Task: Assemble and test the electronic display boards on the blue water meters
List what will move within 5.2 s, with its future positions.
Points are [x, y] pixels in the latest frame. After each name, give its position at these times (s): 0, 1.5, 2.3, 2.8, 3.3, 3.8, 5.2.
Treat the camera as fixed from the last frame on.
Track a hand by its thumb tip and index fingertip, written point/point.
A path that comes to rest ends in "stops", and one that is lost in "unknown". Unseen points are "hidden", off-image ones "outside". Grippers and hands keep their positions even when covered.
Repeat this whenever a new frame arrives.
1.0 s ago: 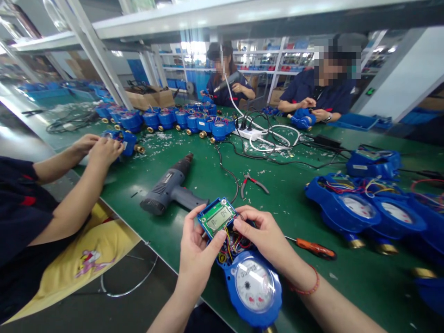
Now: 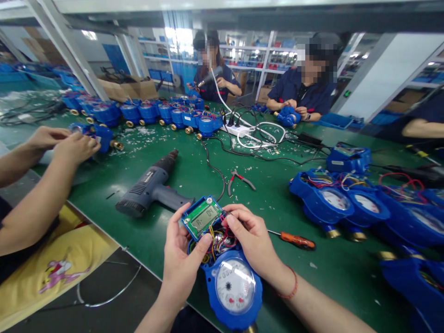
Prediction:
left hand: [210, 231]/[190, 206] [212, 236]/[192, 210] [215, 237]/[197, 208] [218, 242]/[201, 210] [213, 241]/[196, 212] [215, 241]/[193, 212] [218, 237]/[206, 204]
right hand: [228, 216]/[224, 229] [224, 231]/[214, 215] [215, 252]/[199, 238] [215, 254]/[205, 247] [235, 231]/[225, 226] [228, 233]/[220, 222] [230, 231]/[221, 205]

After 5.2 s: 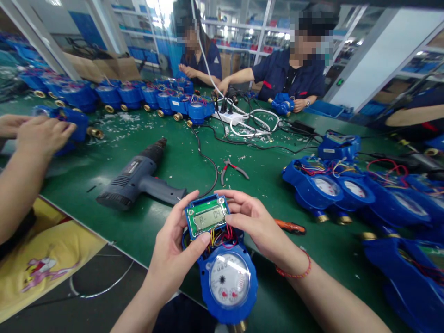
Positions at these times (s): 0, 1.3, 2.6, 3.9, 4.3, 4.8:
left hand: [210, 228]/[196, 194] [203, 230]/[174, 207] [199, 230]/[187, 205] [193, 231]/[179, 204] [188, 229]/[175, 203] [186, 220]/[177, 201]
right hand: [222, 222]/[213, 195] [223, 214]/[226, 223] [220, 213]/[221, 219] [225, 208]/[225, 218] [223, 228]/[222, 236] [225, 225]/[225, 230]

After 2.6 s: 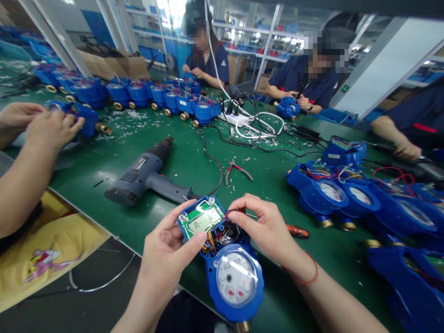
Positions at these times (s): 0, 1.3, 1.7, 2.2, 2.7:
left hand: [208, 228]/[195, 203] [202, 229]/[187, 202] [197, 226]/[183, 201] [195, 217]/[185, 198] [203, 221]/[194, 199]
right hand: [228, 212]/[229, 218] [232, 207]/[232, 218] [229, 227]/[229, 236] [233, 224]/[232, 229] [214, 241]/[220, 240]

